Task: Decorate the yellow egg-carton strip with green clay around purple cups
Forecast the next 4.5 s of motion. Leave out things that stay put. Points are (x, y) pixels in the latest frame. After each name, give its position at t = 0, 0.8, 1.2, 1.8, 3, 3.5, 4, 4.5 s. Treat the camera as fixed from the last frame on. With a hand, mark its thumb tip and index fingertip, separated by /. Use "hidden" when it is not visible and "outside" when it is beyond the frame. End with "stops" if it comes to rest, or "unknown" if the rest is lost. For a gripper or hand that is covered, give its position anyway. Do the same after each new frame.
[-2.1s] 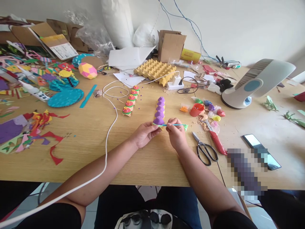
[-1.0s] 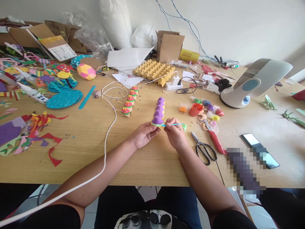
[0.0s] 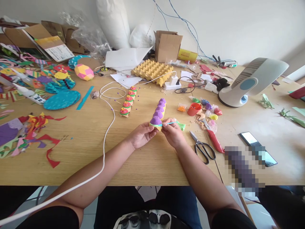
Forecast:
blue plastic sculpting tool: (168, 124) (168, 123) (168, 126) (168, 127) (166, 130) (166, 130) (168, 126) (169, 125)
right hand: (163, 123)/(166, 126) (166, 122)/(170, 125) (161, 125)/(165, 127) (161, 125)/(165, 129) (160, 126)/(164, 131) (159, 126)/(163, 131) (162, 125)/(166, 127) (162, 124)/(166, 126)

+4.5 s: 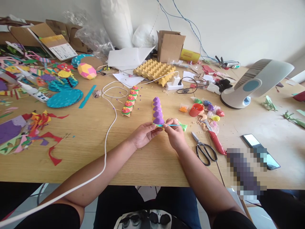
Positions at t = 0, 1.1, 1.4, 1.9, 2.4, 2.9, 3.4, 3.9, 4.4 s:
blue plastic sculpting tool: (171, 125) (168, 130) (169, 132) (169, 132) (168, 134) (167, 135) (168, 130) (169, 125) (167, 123)
left hand: (156, 125)/(159, 125) (159, 129)/(161, 127) (159, 130)/(162, 128) (160, 130)/(161, 127) (160, 130)/(162, 129) (160, 131)/(162, 129) (158, 129)/(160, 125) (154, 126)/(157, 122) (154, 126)/(156, 122)
right hand: (164, 124)/(168, 126) (161, 127)/(164, 131) stops

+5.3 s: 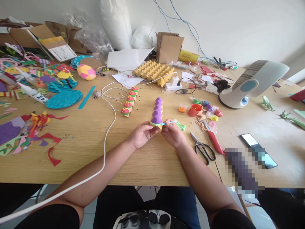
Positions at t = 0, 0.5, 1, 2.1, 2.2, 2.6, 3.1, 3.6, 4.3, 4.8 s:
right hand: (166, 123)/(168, 124) (166, 123)/(168, 124) (167, 122)/(168, 124) (165, 122)/(166, 124) (166, 122)/(168, 124) (166, 123)/(169, 125) (162, 125)/(166, 127) (163, 125)/(167, 128) (162, 125)/(165, 131) (166, 124)/(170, 127)

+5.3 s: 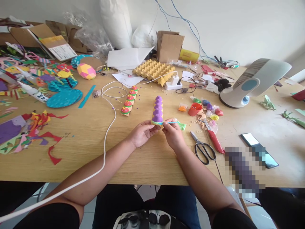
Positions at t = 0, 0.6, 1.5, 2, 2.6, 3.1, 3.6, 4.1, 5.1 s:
blue plastic sculpting tool: (168, 123) (170, 121) (167, 123) (166, 123) (169, 121) (169, 121) (170, 127) (177, 120) (160, 148)
left hand: (154, 126)/(157, 122) (153, 124)/(156, 121) (153, 126)/(156, 122) (153, 126)/(156, 122) (154, 123)/(157, 124) (155, 123)/(157, 123) (156, 129)/(151, 119) (155, 134)/(158, 122) (158, 136)/(158, 137)
right hand: (165, 122)/(168, 125) (171, 120)/(174, 122) (165, 121)/(167, 123) (167, 121)/(169, 123) (169, 120)/(171, 122) (169, 120)/(171, 122) (168, 122)/(170, 123) (171, 118)/(173, 122) (188, 111)/(181, 117)

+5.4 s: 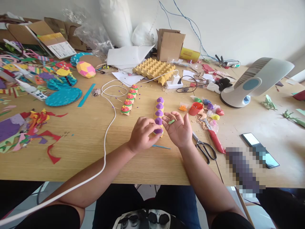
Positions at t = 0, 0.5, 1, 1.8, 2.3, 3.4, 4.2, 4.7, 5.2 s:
small piece of green clay: (172, 122) (159, 130) (158, 129) (158, 128) (157, 129) (155, 129) (154, 129) (157, 127) (157, 126)
left hand: (159, 134)/(161, 129) (158, 130)/(158, 127) (158, 130)/(156, 128) (155, 129)/(155, 128) (154, 130)/(156, 129) (158, 130)/(158, 128) (157, 128)/(156, 127) stops
right hand: (187, 111)/(174, 114) (161, 127)/(158, 123) (160, 127)/(158, 132) (162, 126)/(159, 134) (160, 126)/(160, 138) (160, 127)/(159, 134) (170, 118)/(169, 118) (160, 125)/(159, 130) (160, 125)/(159, 132)

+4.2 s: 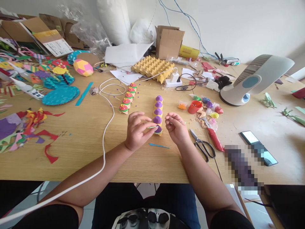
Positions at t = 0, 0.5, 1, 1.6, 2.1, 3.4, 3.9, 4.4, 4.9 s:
right hand: (168, 117)/(168, 117) (159, 123)/(158, 128) (158, 123)/(158, 130) (157, 124)/(157, 132) (159, 123)/(158, 131) (157, 126)/(156, 128) (157, 125)/(159, 131) (158, 123)/(158, 128) (161, 121)/(160, 129)

